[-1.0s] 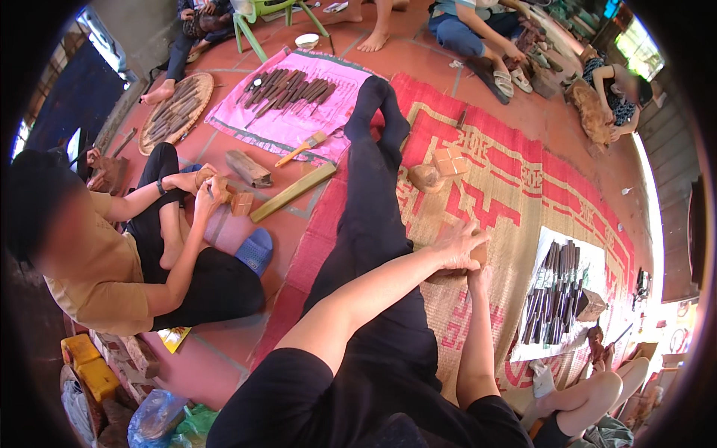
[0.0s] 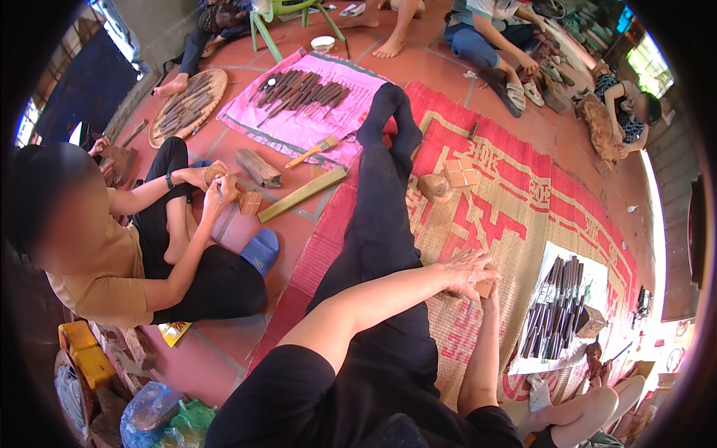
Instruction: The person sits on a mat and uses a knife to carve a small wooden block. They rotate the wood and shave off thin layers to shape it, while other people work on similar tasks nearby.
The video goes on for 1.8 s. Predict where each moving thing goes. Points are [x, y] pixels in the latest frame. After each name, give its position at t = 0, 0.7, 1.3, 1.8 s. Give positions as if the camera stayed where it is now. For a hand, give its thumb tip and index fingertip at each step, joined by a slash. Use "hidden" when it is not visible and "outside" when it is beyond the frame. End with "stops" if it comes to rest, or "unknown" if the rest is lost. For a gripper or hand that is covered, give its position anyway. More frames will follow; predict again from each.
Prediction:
left hand: [471, 300]/[499, 277] [448, 189]/[452, 188] [382, 347]/[376, 341] [367, 71]/[364, 70]

